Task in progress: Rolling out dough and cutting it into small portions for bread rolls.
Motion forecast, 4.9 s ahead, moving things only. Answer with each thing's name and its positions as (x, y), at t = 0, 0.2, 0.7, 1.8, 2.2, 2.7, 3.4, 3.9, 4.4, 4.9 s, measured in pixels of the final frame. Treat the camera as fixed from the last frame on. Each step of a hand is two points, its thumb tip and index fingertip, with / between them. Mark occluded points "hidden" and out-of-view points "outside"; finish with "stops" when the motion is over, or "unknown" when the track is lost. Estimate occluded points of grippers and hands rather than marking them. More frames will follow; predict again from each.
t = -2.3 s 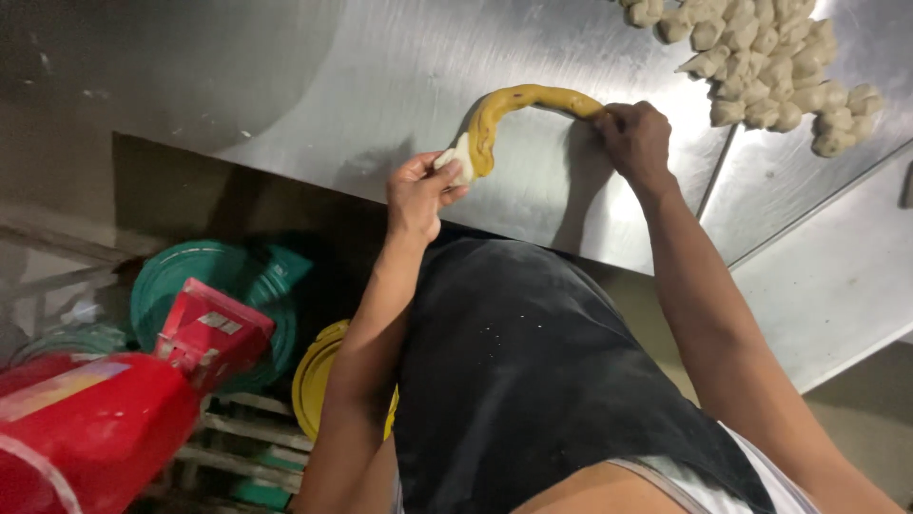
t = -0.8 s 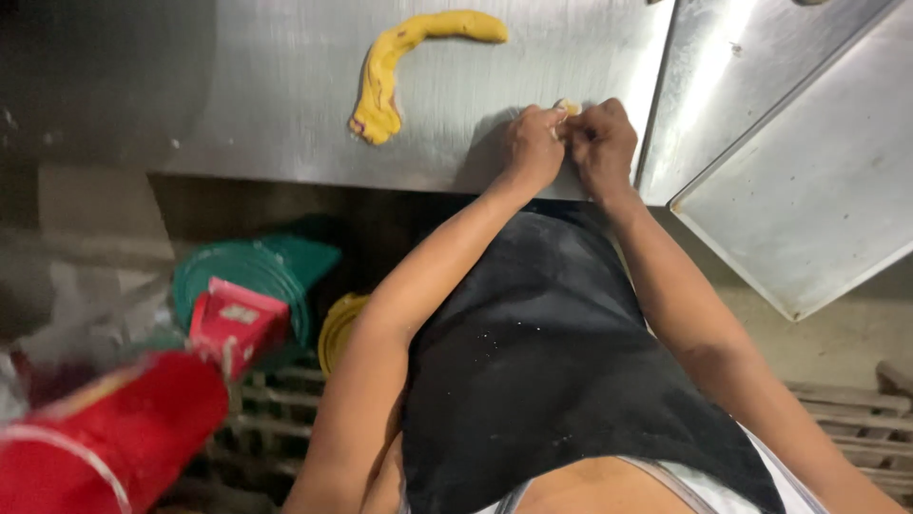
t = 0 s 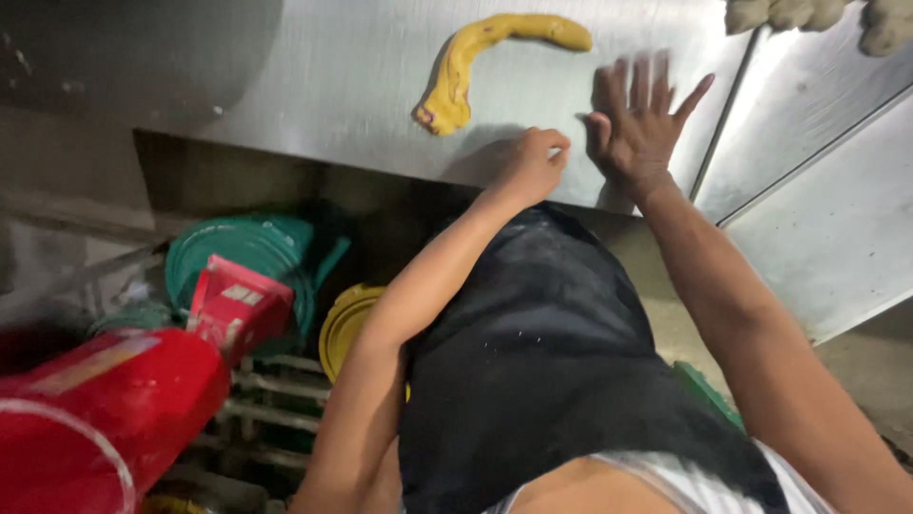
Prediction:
white dough piece: (597, 150) (599, 153) (592, 141) (606, 164) (609, 149) (619, 163) (847, 159) outside outside outside
white dough piece: hidden hidden hidden hidden hidden hidden hidden (717, 25) outside (611, 71)
left hand: (566, 154)/(567, 145) (583, 147)/(593, 132) (589, 129)/(587, 103) (584, 170)/(602, 142) (509, 181)/(494, 164) (488, 164)/(475, 152) (556, 150)/(544, 140) (596, 127)/(586, 115) outside (608, 105)/(588, 76)
right hand: (594, 113)/(635, 57) (602, 120)/(619, 80) (607, 130)/(608, 109) (608, 176)/(610, 143) (580, 151)/(645, 99) (606, 185)/(627, 154) (834, 169)/(847, 158) (901, 140)/outside (872, 197)/(880, 189) (712, 123)/(722, 106)

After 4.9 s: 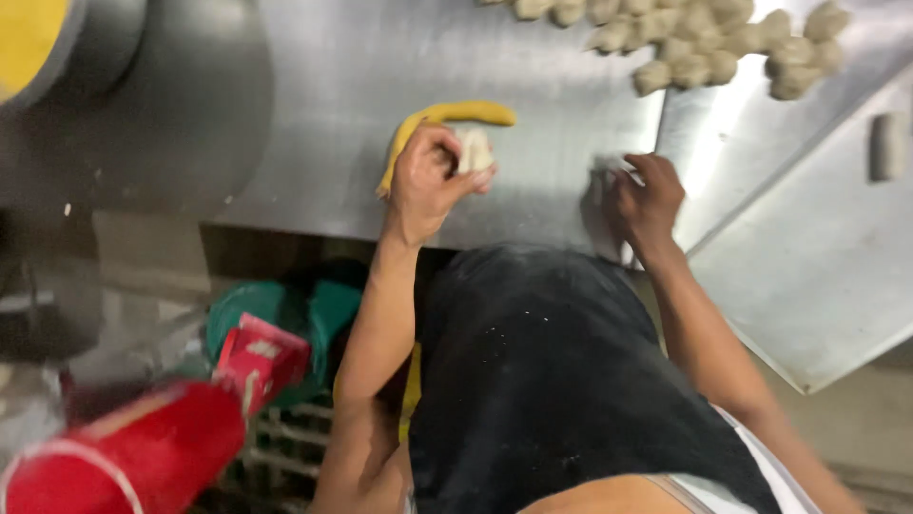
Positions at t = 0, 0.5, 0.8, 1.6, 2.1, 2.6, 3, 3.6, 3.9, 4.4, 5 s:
yellow dough rope: (431, 116) (353, 130) (383, 119) stops
white dough piece: (474, 151) (317, 252) (303, 204) (529, 186) (517, 184) (520, 185) (522, 186) (525, 187) (525, 185) (535, 188) (537, 215)
left hand: (485, 176)/(463, 155) (322, 256)/(321, 239) (311, 205)/(311, 188) (538, 189)/(538, 177) (515, 191)/(524, 181) (483, 204)/(484, 195) (493, 209)/(489, 206) (538, 174)/(534, 164) (533, 189)/(527, 171) (533, 193)/(538, 172) (476, 214)/(463, 195)
right hand: (621, 174)/(625, 158) (438, 129)/(433, 122) (480, 130)/(488, 123) (539, 189)/(544, 179) (530, 186)/(534, 181) (526, 145)/(561, 98) (517, 158)/(548, 115) (548, 180)/(545, 169) (547, 188)/(541, 175) (555, 194)/(548, 172) (525, 241)/(538, 205)

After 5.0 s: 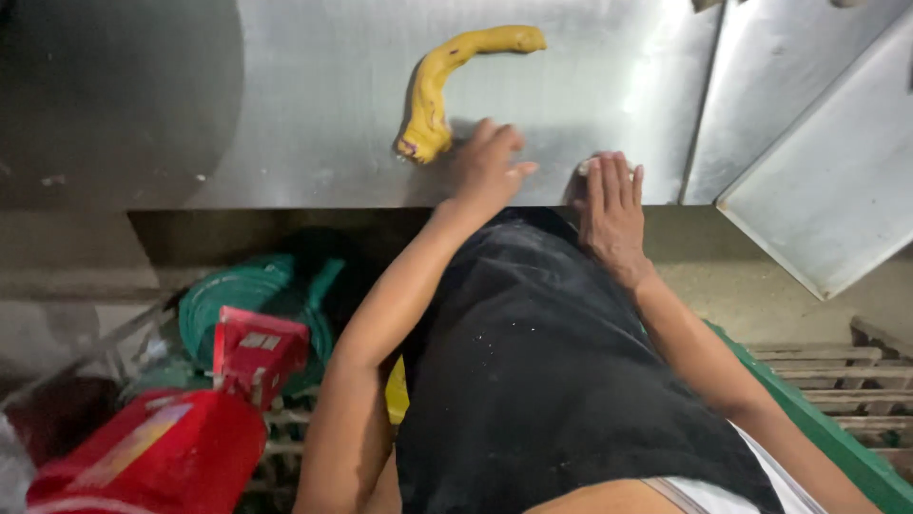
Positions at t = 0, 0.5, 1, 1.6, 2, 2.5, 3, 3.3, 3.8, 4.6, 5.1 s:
yellow dough rope: (445, 59) (445, 59) (445, 59) (445, 59) (445, 59) (445, 59) (445, 59) (382, 73) (416, 54) stops
white dough piece: (605, 168) (625, 84) (617, 150) outside outside outside hidden hidden hidden hidden hidden
white dough piece: hidden hidden hidden hidden hidden hidden (477, 141) (402, 181) (374, 167) (576, 130) (588, 124)
small yellow filling piece: hidden hidden hidden hidden hidden hidden hidden hidden (506, 59) (578, 121) (590, 111)
left hand: (532, 171)/(519, 149) (478, 193)/(463, 183) (499, 165)/(487, 155) (513, 153)/(503, 147) (514, 157)/(503, 151) (560, 137)/(549, 130) (480, 141)/(478, 127) (411, 187)/(405, 170) (377, 169)/(372, 153) (579, 132)/(569, 120) (566, 149)/(588, 130)
right hand: (577, 197)/(594, 156) (610, 91)/(665, 36) (617, 163)/(622, 142) (893, 149)/outside (911, 133)/outside (661, 49)/(677, 14) (522, 108)/(521, 84) (453, 77)/(449, 53) (500, 60)/(501, 51) (588, 131)/(593, 118) (607, 123)/(608, 115)

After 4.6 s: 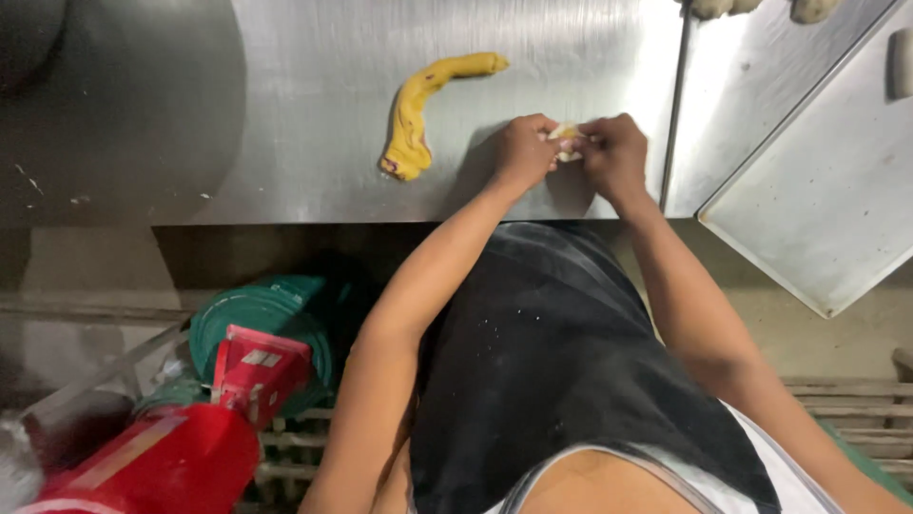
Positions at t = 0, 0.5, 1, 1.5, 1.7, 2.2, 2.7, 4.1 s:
white dough piece: (568, 143) (580, 136) (603, 152) (576, 139) (577, 143) (573, 150) (580, 135) (615, 152)
left hand: (571, 145)/(562, 134) (560, 161)/(579, 142) (542, 164)/(540, 143) (560, 130)/(569, 111) (572, 122)/(580, 105) (564, 147)/(562, 137) (565, 146)/(570, 122) (507, 167)/(495, 160)
right hand: (579, 143)/(583, 130) (596, 135)/(597, 127) (576, 95)/(602, 35) (581, 107)/(579, 84) (590, 126)/(586, 116) (586, 141)/(581, 134) (594, 138)/(581, 117) (624, 165)/(625, 142)

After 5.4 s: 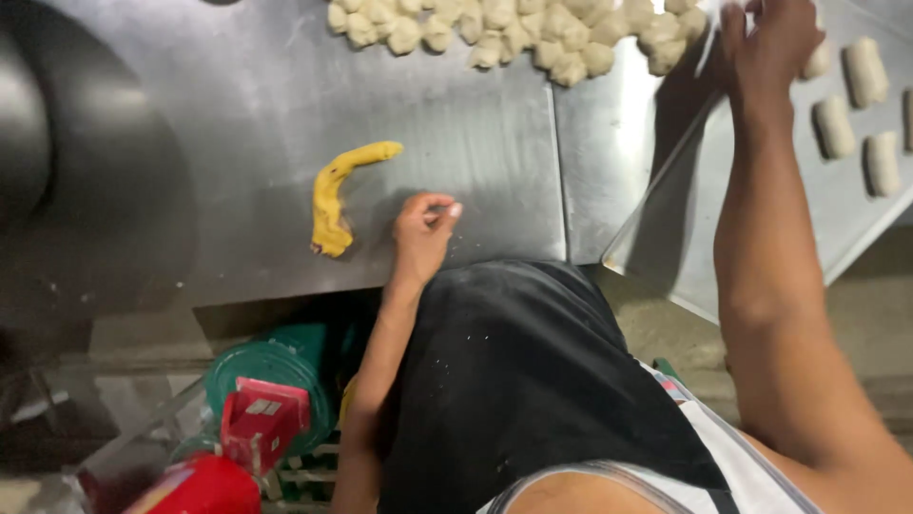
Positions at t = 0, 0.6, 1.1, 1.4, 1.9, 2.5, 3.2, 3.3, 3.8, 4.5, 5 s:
yellow dough rope: (332, 176) (332, 176) (250, 207) (285, 194) stops
white dough piece: hidden (378, 251) (269, 288) (289, 253) (387, 241) (429, 215) (420, 242) (421, 242) (408, 231) (426, 226) (414, 232)
small yellow filling piece: hidden hidden hidden (399, 174) (425, 219) (454, 194) (444, 202) (442, 203) (435, 208) hidden hidden
left hand: (454, 208)/(448, 203) (405, 233)/(405, 218) (299, 270)/(297, 257) (320, 237)/(320, 223) (418, 223)/(426, 199) (454, 206)/(451, 199) (405, 235)/(400, 222) (401, 234)/(397, 222) (426, 210)/(435, 193) (439, 222)/(435, 202) (419, 236)/(407, 216)
right hand: (750, 31)/(758, 17) (403, 176)/(397, 163) (346, 172)/(337, 167) (396, 188)/(398, 166) (423, 223)/(425, 211) (460, 213)/(457, 208) (412, 185)/(427, 131) (410, 184)/(429, 131) (441, 207)/(435, 190) (467, 219)/(449, 201) (456, 255)/(442, 221)

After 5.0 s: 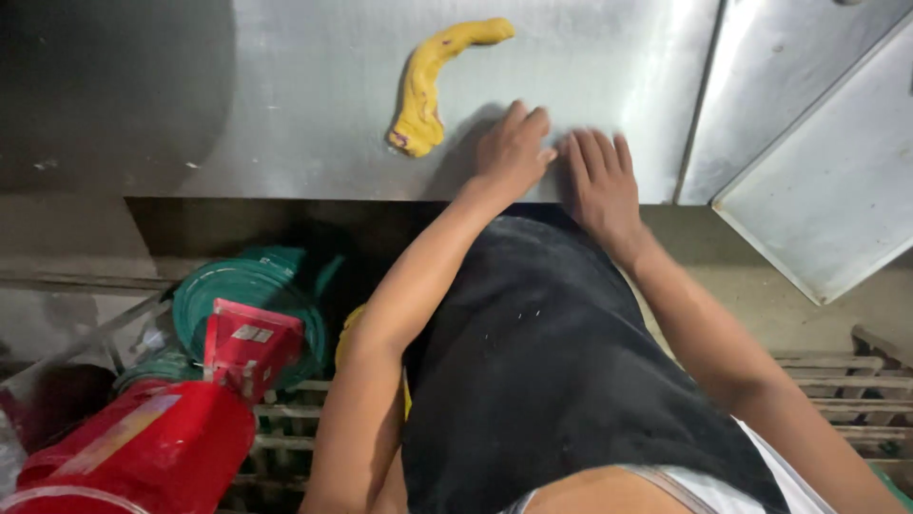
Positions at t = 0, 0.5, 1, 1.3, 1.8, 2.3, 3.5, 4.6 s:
yellow dough rope: (429, 57) (429, 57) (429, 57) (429, 57) (429, 57) (378, 68) (442, 110) (477, 118)
white dough piece: (566, 146) (582, 146) (597, 146) (737, 136) (865, 118) (823, 148) stops
left hand: (545, 155)/(542, 129) (486, 189)/(469, 178) (505, 155)/(492, 149) (527, 151)/(519, 144) (538, 144)/(527, 140) (397, 151)/(383, 149) (470, 97)/(440, 35) (426, 121)/(383, 74)
right hand: (574, 184)/(573, 142) (569, 33)/outside (602, 159)/(607, 131) (724, 144)/(698, 127) (829, 133)/(843, 116) (614, 99)/(627, 67) (461, 99)/(484, 48) (523, 163)/(552, 106)

